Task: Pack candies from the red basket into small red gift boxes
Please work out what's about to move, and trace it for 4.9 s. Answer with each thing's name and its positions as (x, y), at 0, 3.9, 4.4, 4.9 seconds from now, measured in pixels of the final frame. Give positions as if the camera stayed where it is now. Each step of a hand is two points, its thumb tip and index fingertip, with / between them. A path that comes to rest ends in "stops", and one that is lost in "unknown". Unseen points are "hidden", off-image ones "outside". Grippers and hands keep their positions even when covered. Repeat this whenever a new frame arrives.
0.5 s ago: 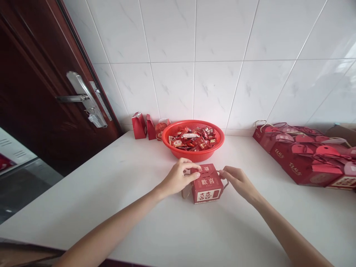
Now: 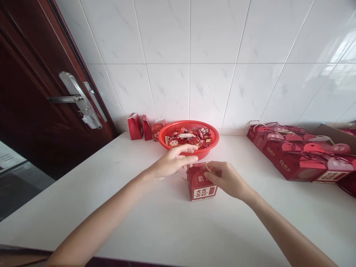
right hand: (204, 172)/(212, 178) (207, 204)/(207, 214) (205, 203)/(204, 211) (215, 179)/(204, 171)

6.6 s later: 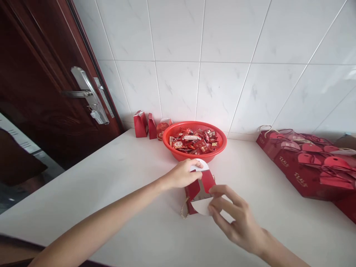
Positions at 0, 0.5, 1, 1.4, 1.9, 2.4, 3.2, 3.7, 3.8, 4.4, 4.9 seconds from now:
red gift box with gold lettering and rope handles: (200, 191) (200, 187) (199, 184) stops
left hand: (199, 176)/(204, 169) (184, 188)/(201, 163) (184, 184)/(191, 165) (181, 179)/(188, 172) (187, 149)/(196, 148) (193, 136)/(197, 136) (195, 136)/(198, 129) (194, 135)/(198, 129) (192, 134)/(198, 128) (192, 136)/(196, 135) (188, 142)/(191, 139)
right hand: (214, 207)/(208, 214) (208, 193)/(208, 172) (208, 185)/(213, 169) (207, 169)/(205, 163) (208, 140)/(208, 143) (202, 132)/(201, 133) (200, 129)/(200, 134) (202, 132)/(202, 130) (202, 133)/(201, 130) (199, 135)/(201, 135) (201, 136)/(201, 134)

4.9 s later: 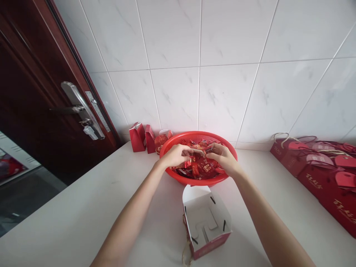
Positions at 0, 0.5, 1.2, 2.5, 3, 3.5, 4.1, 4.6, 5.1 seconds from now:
long white-wrapped candy: hidden hidden hidden (202, 153) (199, 153) (206, 159) (206, 157) (206, 156) (216, 147)
handful of red-wrapped candies: (207, 152) (202, 151) (205, 154) (218, 151) (218, 151) (214, 153) (213, 152) (214, 152) (223, 144)
left hand: (191, 159)/(194, 155) (198, 149)/(198, 143) (203, 156)/(204, 149) (197, 162)/(200, 150) (192, 151)/(191, 140) (202, 152)/(200, 141) (202, 145)/(201, 149) (202, 144)/(201, 149) (200, 171)/(200, 162)
right hand: (206, 154)/(206, 151) (200, 158)/(200, 158) (201, 159)/(205, 160) (214, 144)/(219, 146) (211, 144)/(213, 147) (202, 155)/(205, 151) (203, 158)/(204, 151) (204, 160)/(205, 154) (213, 145)/(215, 146)

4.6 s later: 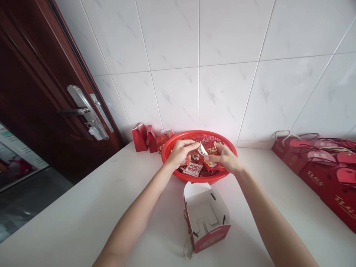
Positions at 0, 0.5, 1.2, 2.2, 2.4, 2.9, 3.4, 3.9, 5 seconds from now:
long white-wrapped candy: (206, 154) (216, 146) stops
handful of red-wrapped candies: (214, 151) (223, 142) stops
left hand: (202, 142)/(201, 147) (201, 170)/(201, 160) (196, 169)/(196, 167) (196, 170)/(198, 169) (196, 166)/(199, 168) (197, 169)/(200, 171) (197, 173)/(205, 173) (202, 173)/(205, 180) (203, 149)/(205, 147)
right hand: (204, 158)/(205, 152) (213, 144)/(215, 144) (214, 143)/(214, 142) (212, 143)/(213, 142) stops

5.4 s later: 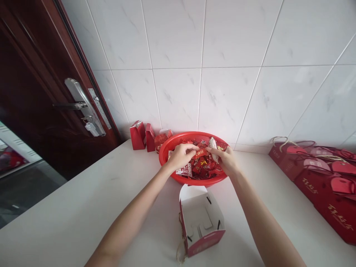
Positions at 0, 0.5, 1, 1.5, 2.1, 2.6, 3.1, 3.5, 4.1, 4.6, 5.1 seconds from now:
left hand: (195, 152)/(200, 152) (207, 170)/(204, 166) (200, 152)/(200, 151) (188, 141)/(191, 140) (206, 172)/(202, 172) (202, 172)/(204, 174) (202, 168)/(202, 166) (206, 147)/(208, 146) (209, 143)/(209, 142) (203, 173)/(200, 173) (200, 164)/(205, 158)
right hand: (205, 149)/(214, 154) (212, 142)/(213, 150) (213, 140)/(214, 147) (212, 142)/(214, 145) (213, 143)/(214, 145) (211, 143)/(212, 145) (213, 142)/(213, 145) (215, 142)/(215, 144) (208, 145)/(213, 151) (213, 143)/(216, 144) (213, 143)/(217, 146)

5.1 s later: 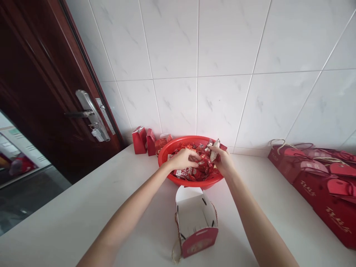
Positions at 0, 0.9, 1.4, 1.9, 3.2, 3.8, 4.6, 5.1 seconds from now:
red gift box with gold lettering and rope handles: (197, 223) (197, 223) (197, 223) (197, 223) (197, 223) (197, 223) (197, 223) (194, 236)
long white-wrapped candy: (215, 150) (212, 153) (211, 154) (201, 161) (181, 148) (190, 170) (192, 192) (192, 230)
handful of red-wrapped candies: (222, 148) (219, 151) (218, 151) (210, 155) (201, 161) (187, 231) stops
small red-wrapped candy: (194, 158) (200, 176) (192, 226) (192, 226) hidden hidden hidden hidden
left hand: (197, 166)/(202, 161) (196, 173)/(200, 174) (191, 184)/(197, 189) (192, 157)/(196, 151) (187, 159)/(187, 161) (190, 182)/(185, 183) (188, 205)/(179, 203) (172, 212)/(168, 210)
right hand: (208, 146)/(212, 149) (203, 149)/(210, 152) (202, 151)/(208, 152) (189, 161)/(196, 162) (188, 152)/(196, 173) (186, 169)/(185, 156) (195, 185)/(187, 179) (200, 210)/(179, 217)

